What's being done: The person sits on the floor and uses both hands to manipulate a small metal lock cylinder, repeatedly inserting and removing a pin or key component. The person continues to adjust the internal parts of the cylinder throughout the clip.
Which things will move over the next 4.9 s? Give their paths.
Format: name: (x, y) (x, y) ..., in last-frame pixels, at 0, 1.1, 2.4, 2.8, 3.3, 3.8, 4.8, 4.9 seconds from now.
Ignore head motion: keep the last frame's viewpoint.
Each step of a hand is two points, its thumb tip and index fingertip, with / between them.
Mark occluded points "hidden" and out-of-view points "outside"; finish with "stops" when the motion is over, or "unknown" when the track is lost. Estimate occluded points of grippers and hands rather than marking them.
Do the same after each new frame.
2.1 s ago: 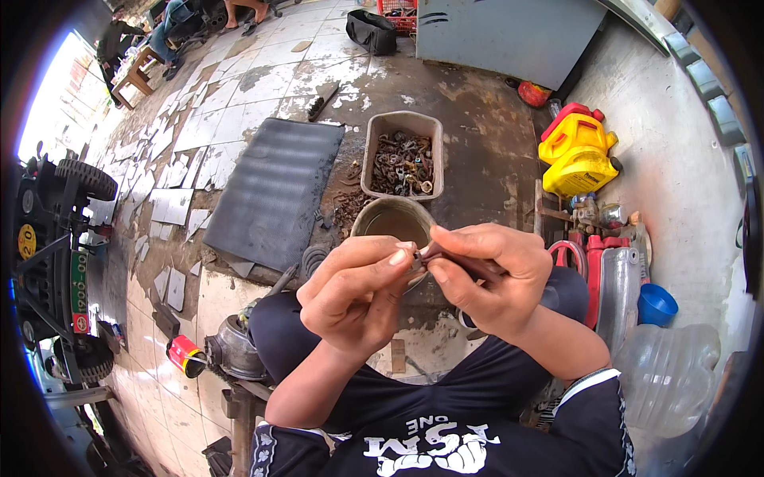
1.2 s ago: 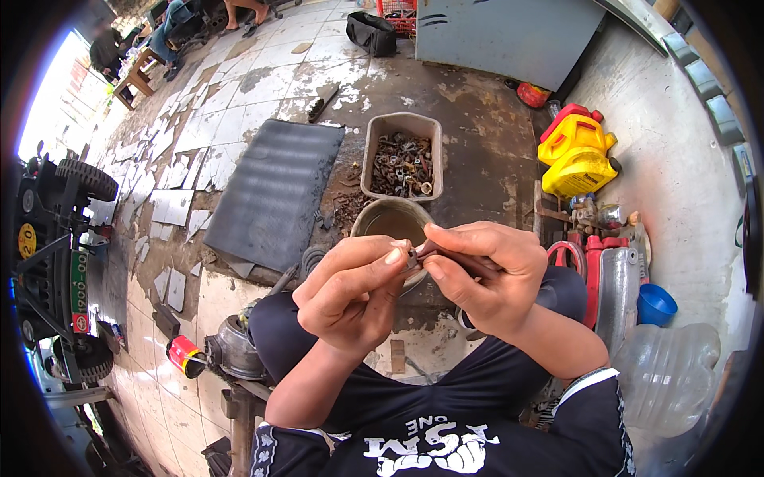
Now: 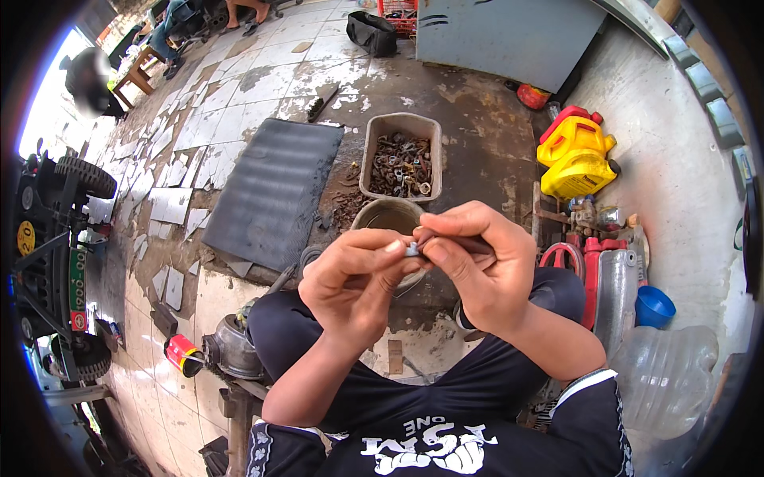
small slotted metal nut: (412, 249) (408, 260) (412, 258) (417, 259) (425, 263) stops
folded reddish-brown sandpaper: (454, 242) (459, 251) (459, 251) (462, 253) stops
left hand: (400, 258)/(397, 253) (414, 275)/(404, 251) (417, 269)/(407, 249) (419, 270)/(410, 250) (427, 276)/(418, 256) (420, 273)/(413, 255) stops
right hand: (435, 247)/(430, 222) (440, 259)/(434, 231) (437, 255)/(434, 234) (438, 253)/(434, 235) (447, 253)/(441, 237) (440, 265)/(438, 246) (442, 255)/(439, 240) (440, 256)/(439, 244)

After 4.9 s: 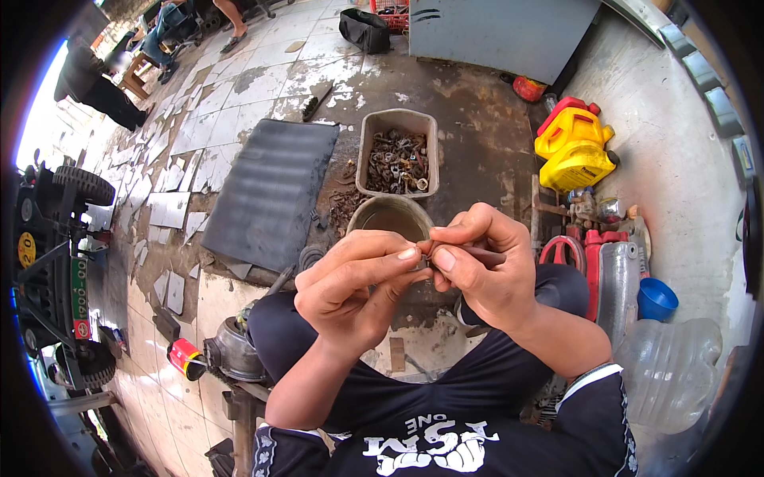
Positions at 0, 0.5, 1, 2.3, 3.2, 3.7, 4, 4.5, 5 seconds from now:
small slotted metal nut: (421, 262) (419, 258) (419, 260) (421, 266) (419, 259) (406, 235) (405, 245) (413, 250) (414, 255)
folded reddish-brown sandpaper: (463, 253) (461, 251) (461, 257) (463, 256) (462, 255) (462, 228) (471, 240) (470, 238) (459, 254)
left hand: (421, 271)/(411, 255) (416, 265)/(407, 251) (413, 266)/(406, 254) (420, 275)/(411, 271) (418, 267)/(410, 262) (409, 252)/(396, 228) (402, 261)/(391, 229) (396, 255)/(406, 224) (412, 267)/(413, 241)
right hand: (439, 255)/(438, 242) (437, 250)/(437, 239) (437, 261)/(433, 246) (439, 259)/(434, 243) (436, 258)/(432, 241) (461, 227)/(444, 209) (457, 250)/(446, 211) (455, 253)/(453, 210) (447, 268)/(441, 239)

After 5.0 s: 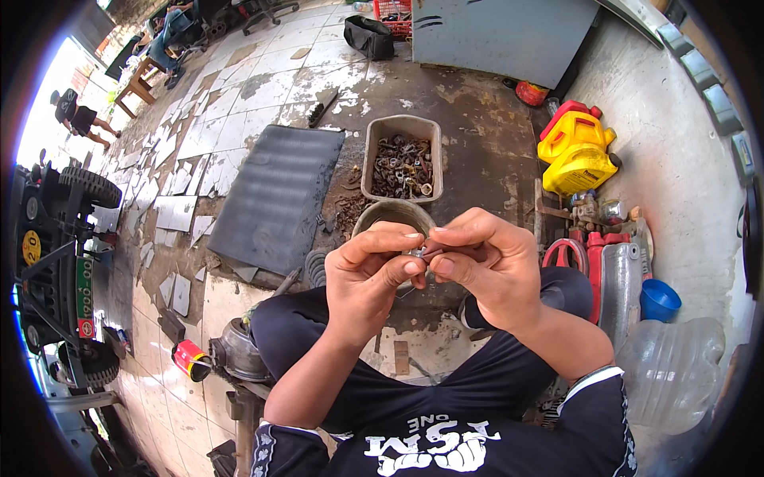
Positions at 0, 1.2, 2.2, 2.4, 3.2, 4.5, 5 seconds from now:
small slotted metal nut: (414, 253) (409, 223) (412, 229) (403, 225) (422, 225) (410, 245) (417, 245)
folded reddish-brown sandpaper: (457, 250) (447, 227) (445, 223) (441, 229) (453, 223) (457, 238) (456, 244)
left hand: (413, 264)/(413, 239) (407, 237)/(406, 218) (405, 239)/(406, 217) (398, 238)/(397, 216) (415, 231)/(417, 214) (402, 259)/(400, 227) (409, 255)/(410, 234)
right hand: (446, 264)/(440, 236) (432, 234)/(430, 213) (429, 232)/(428, 213) (426, 232)/(425, 213) (431, 221)/(442, 214) (452, 254)/(438, 219) (446, 258)/(442, 228)

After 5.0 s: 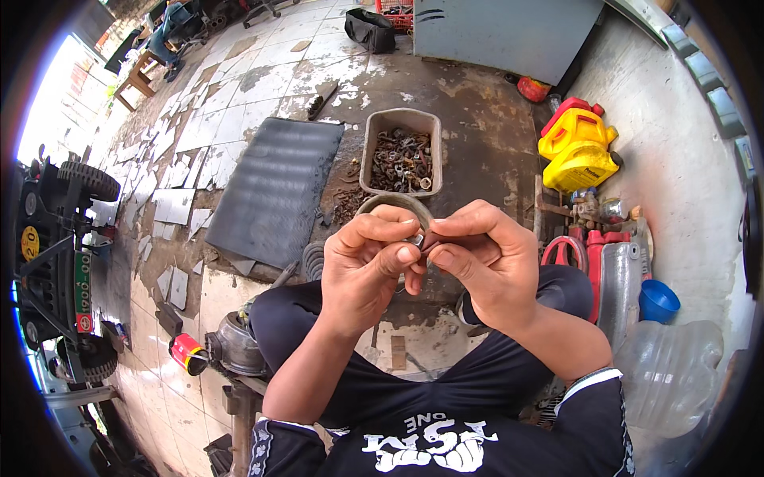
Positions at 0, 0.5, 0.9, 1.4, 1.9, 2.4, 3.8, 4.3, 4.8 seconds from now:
small slotted metal nut: (414, 241) (418, 224) (412, 214) (407, 199) (421, 211) (432, 259) (402, 215) (400, 203) (406, 225)
folded reddish-brown sandpaper: (454, 241) (451, 219) (451, 214) (449, 211) (457, 220) (485, 263) (432, 200) (448, 194) (453, 214)
left hand: (406, 251)/(407, 229) (406, 229)/(405, 207) (406, 222)/(403, 206) (389, 206)/(389, 187) (405, 220)/(409, 198) (404, 284)/(363, 170) (386, 201)/(403, 205) (391, 205)/(394, 198) (407, 234)/(410, 212)
right hand: (443, 254)/(439, 224) (436, 223)/(436, 207) (435, 218)/(434, 202) (441, 217)/(437, 195) (430, 229)/(428, 206) (450, 265)/(453, 248) (414, 215)/(403, 199) (432, 209)/(424, 176) (444, 230)/(432, 197)

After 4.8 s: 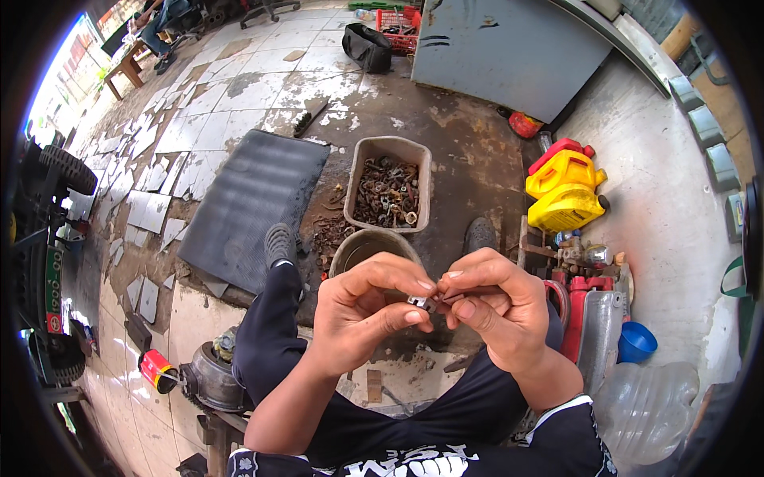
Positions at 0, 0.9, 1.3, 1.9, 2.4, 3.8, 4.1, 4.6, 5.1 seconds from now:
small slotted metal nut: (419, 302) (423, 306) (424, 308) (425, 309) (422, 307) (416, 289) (408, 296) (405, 280) (422, 289)
folded reddish-brown sandpaper: (472, 296) (469, 302) (464, 297) (461, 293) (463, 301) (462, 288) (464, 288) (471, 273) (463, 274)
left hand: (419, 311)/(424, 287) (408, 316)/(408, 298) (411, 317)/(410, 299) (415, 314)/(415, 298) (411, 311)/(412, 295) (401, 291)/(405, 272) (395, 301)/(398, 279) (393, 285)/(405, 263) (415, 294)/(417, 269)
right hand: (460, 311)/(451, 276) (447, 312)/(447, 285) (442, 308)/(443, 284) (443, 297)/(437, 278) (444, 303)/(439, 291) (440, 304)/(434, 289) (448, 310)/(441, 270) (455, 280)/(441, 249) (447, 285)/(434, 261)

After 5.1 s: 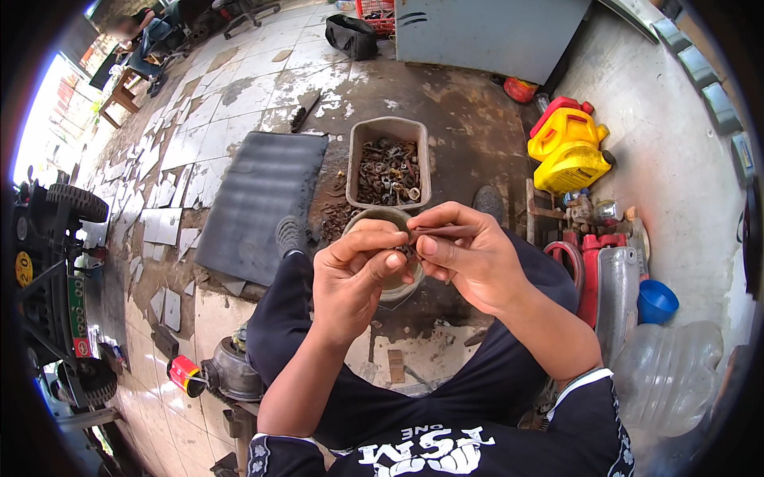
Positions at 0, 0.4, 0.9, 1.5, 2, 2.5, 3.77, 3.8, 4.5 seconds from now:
small slotted metal nut: (403, 252) (398, 240) (408, 242) (405, 237) (394, 227) (403, 235) hidden hidden hidden
folded reddish-brown sandpaper: (444, 233) (434, 232) (434, 220) (425, 216) (420, 216) (425, 215) (416, 240) (415, 240) (431, 245)
left hand: (396, 257)/(396, 232) (391, 250)/(387, 234) (400, 250)/(395, 234) (399, 249)/(392, 237) (390, 239)/(386, 229) (394, 245)/(389, 233) (408, 252)/(404, 246) (408, 251)/(402, 247) (408, 245)/(406, 249)
right hand: (427, 245)/(414, 223) (416, 238)/(407, 218) (414, 221)/(410, 206) (415, 213)/(411, 208) (410, 216)/(407, 210) (417, 210)/(410, 204) (442, 230)/(435, 216) (442, 229)/(436, 215) (445, 244)/(438, 233)

